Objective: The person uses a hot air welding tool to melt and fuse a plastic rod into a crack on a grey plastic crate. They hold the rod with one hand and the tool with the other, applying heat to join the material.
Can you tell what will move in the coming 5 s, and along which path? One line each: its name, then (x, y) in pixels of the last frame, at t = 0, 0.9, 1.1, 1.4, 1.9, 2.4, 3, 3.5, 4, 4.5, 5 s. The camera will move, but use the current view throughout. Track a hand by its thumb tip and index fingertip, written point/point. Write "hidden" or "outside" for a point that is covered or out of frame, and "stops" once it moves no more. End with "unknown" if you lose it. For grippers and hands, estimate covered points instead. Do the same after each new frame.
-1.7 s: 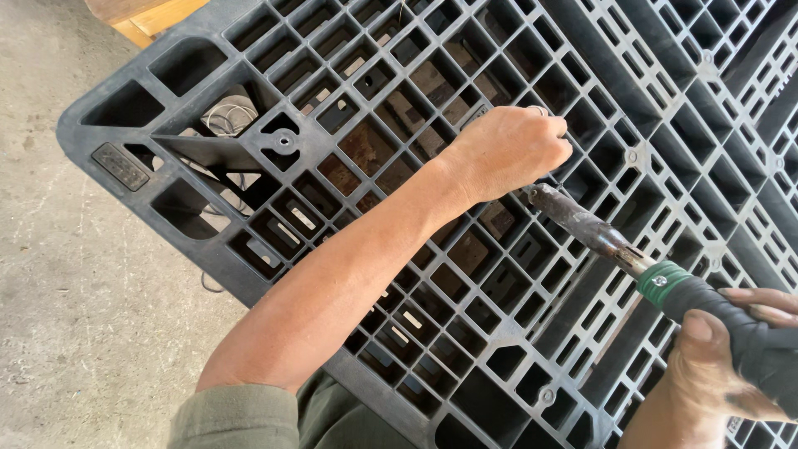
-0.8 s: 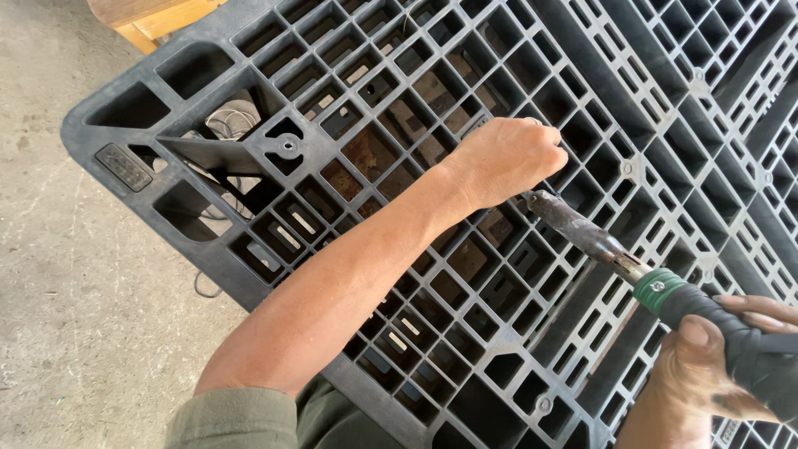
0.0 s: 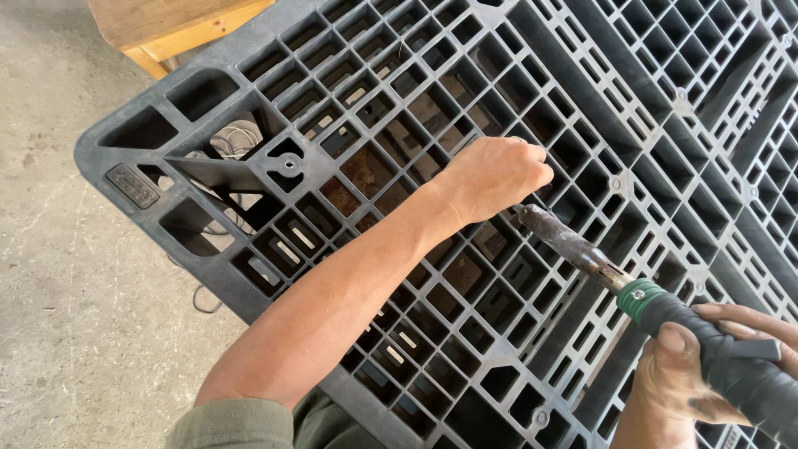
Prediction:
plastic welding tool with green and black handle: (632, 293) (638, 287) (638, 288) (642, 285) (643, 285) (643, 286) (639, 282) (647, 299) (682, 346) (713, 401) (648, 392)
short grey plastic rod: (537, 198) (543, 194) (543, 193) (547, 193) hidden hidden hidden hidden (513, 164) (493, 83) (488, 93)
left hand: (526, 176)/(516, 182) (527, 170)/(519, 177) (525, 170)/(519, 176) (532, 167)/(530, 169) (529, 166)/(528, 165) (534, 165)/(529, 165) (529, 172)/(525, 170) (529, 168)/(527, 170) (518, 127)/(526, 128) (499, 89)/(504, 77) (508, 94)/(510, 82)
right hand: (696, 399)/(693, 359) (683, 328)/(715, 334) (664, 335)/(696, 341) (649, 316)/(665, 334) (680, 330)/(709, 337) (682, 327)/(721, 332) (671, 318)/(718, 323) (683, 333)/(738, 340) (707, 396)/(786, 389) (706, 446)/outside outside

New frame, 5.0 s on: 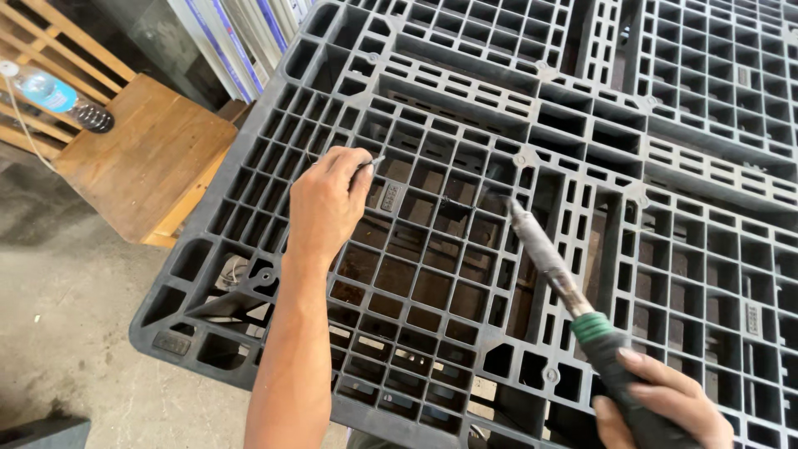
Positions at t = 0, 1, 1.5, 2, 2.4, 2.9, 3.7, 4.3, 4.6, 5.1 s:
plastic welding tool with green and black handle: (587, 322) (543, 336) (530, 338) (515, 341) (501, 343) (509, 325) (504, 323) (510, 317) (500, 306) (495, 306)
short grey plastic rod: (368, 163) (204, 224) (189, 225) (207, 232) stops
left hand: (371, 167)/(366, 160) (178, 235)/(175, 223) (171, 232)/(171, 223) (181, 270)/(174, 262) (498, 349)/(509, 364) (496, 333)/(516, 339) (497, 327)/(518, 338) (505, 322)/(522, 334) (502, 319)/(518, 331) (498, 324)/(514, 334)
right hand: (602, 392)/(642, 381) (520, 361)/(527, 341) unknown

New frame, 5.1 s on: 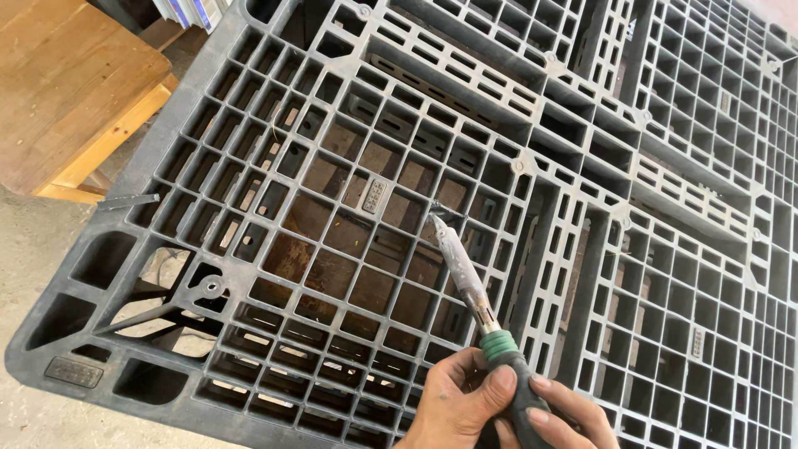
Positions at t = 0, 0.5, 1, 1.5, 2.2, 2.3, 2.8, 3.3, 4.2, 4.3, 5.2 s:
right hand: (511, 415)/(540, 393) (493, 410)/(532, 399) (496, 414)/(532, 402) (496, 415)/(534, 402) (498, 414)/(535, 400) (498, 413)/(536, 398) (503, 413)/(543, 404) (501, 408)/(540, 395) (527, 413)/(558, 396) (547, 408)/(557, 377) (508, 409)/(543, 396)

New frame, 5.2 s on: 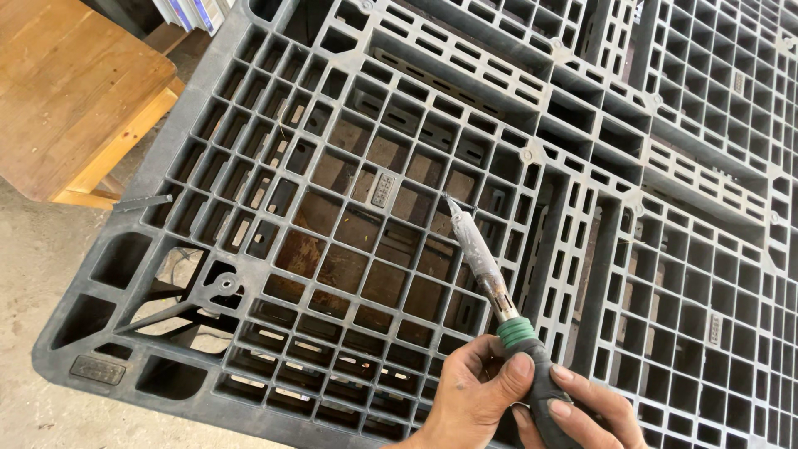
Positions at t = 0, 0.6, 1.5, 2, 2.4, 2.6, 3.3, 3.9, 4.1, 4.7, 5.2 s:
plastic welding tool with green and black handle: (514, 324) (510, 326) (550, 346) (572, 329) (566, 318) (564, 314) (564, 308) (578, 300) stops
left hand: (520, 359)/(527, 361) (518, 361)/(526, 360) (574, 382)/(582, 372) (598, 361)/(614, 349) (591, 347)/(605, 337) (588, 345)/(600, 327) (587, 338)/(603, 319) (610, 331)/(617, 318) (603, 332)/(614, 322) stops
right hand: (522, 404)/(559, 392) (518, 406)/(560, 390) outside/(628, 429) (629, 415)/(666, 395) (623, 394)/(657, 376) (621, 391)/(656, 373) (620, 386)/(656, 368) (650, 374)/(683, 360) (637, 375)/(668, 365) (633, 373)/(667, 367) (640, 376)/(674, 370)

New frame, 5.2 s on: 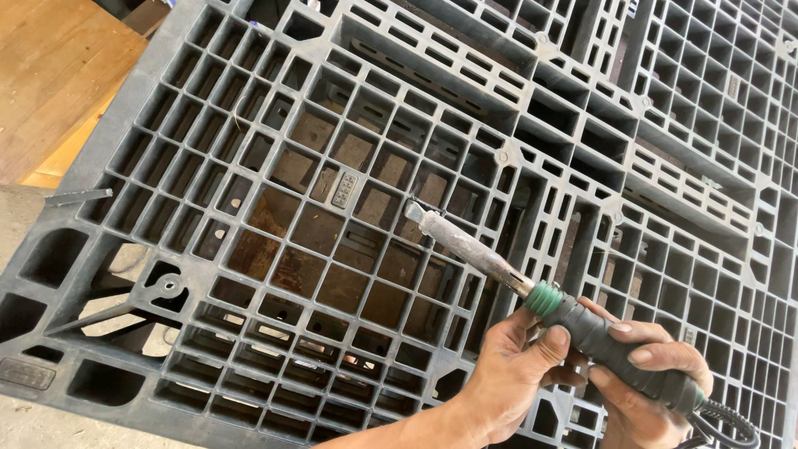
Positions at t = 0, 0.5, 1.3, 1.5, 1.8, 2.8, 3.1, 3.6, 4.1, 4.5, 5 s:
plastic welding tool with green and black handle: (537, 296) (548, 307) (535, 296) (537, 296) (538, 297) (549, 308) (534, 297) (534, 295) (538, 292) (550, 308) (530, 293)
left hand: (563, 332)/(578, 318) (573, 338)/(586, 322) (561, 331)/(576, 318) (561, 331)/(575, 318) (562, 333)/(576, 319) (572, 344)/(587, 324) (560, 332)/(576, 319) (558, 330)/(573, 317) (561, 332)/(577, 318) (574, 345)/(590, 326) (551, 327)/(567, 317)
right hand: (601, 374)/(635, 369) (613, 381)/(648, 374) (595, 371)/(628, 367) (597, 372)/(629, 368) (599, 369)/(633, 368) (614, 384)/(649, 378) (594, 373)/(627, 364) (597, 376)/(629, 366) (602, 374)/(636, 368) (613, 384)/(649, 379) (586, 374)/(616, 358)

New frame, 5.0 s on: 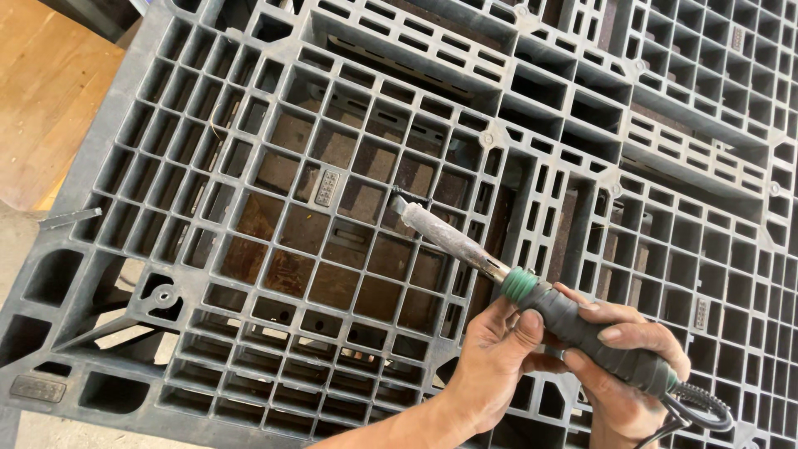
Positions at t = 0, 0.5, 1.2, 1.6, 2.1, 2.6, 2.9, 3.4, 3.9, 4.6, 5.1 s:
plastic welding tool with green and black handle: (514, 281) (520, 282) (533, 286) (521, 287) (508, 273) (514, 275) (515, 274) (533, 288) (517, 276) (530, 276) (526, 278)
left hand: (533, 315)/(554, 303) (542, 314)/(559, 295) (554, 328)/(570, 301) (551, 323)/(558, 299) (536, 302)/(547, 286) (541, 305)/(551, 293) (544, 308)/(553, 295) (562, 323)/(573, 300) (541, 308)/(555, 295) (559, 312)/(571, 296) (554, 312)/(564, 300)
right hand: (574, 360)/(602, 342) (586, 357)/(614, 346) (598, 360)/(635, 355) (582, 363)/(616, 346) (559, 349)/(592, 329) (569, 351)/(601, 337) (569, 351)/(606, 339) (594, 365)/(632, 354) (565, 351)/(603, 335) (587, 355)/(626, 344) (581, 354)/(615, 336)

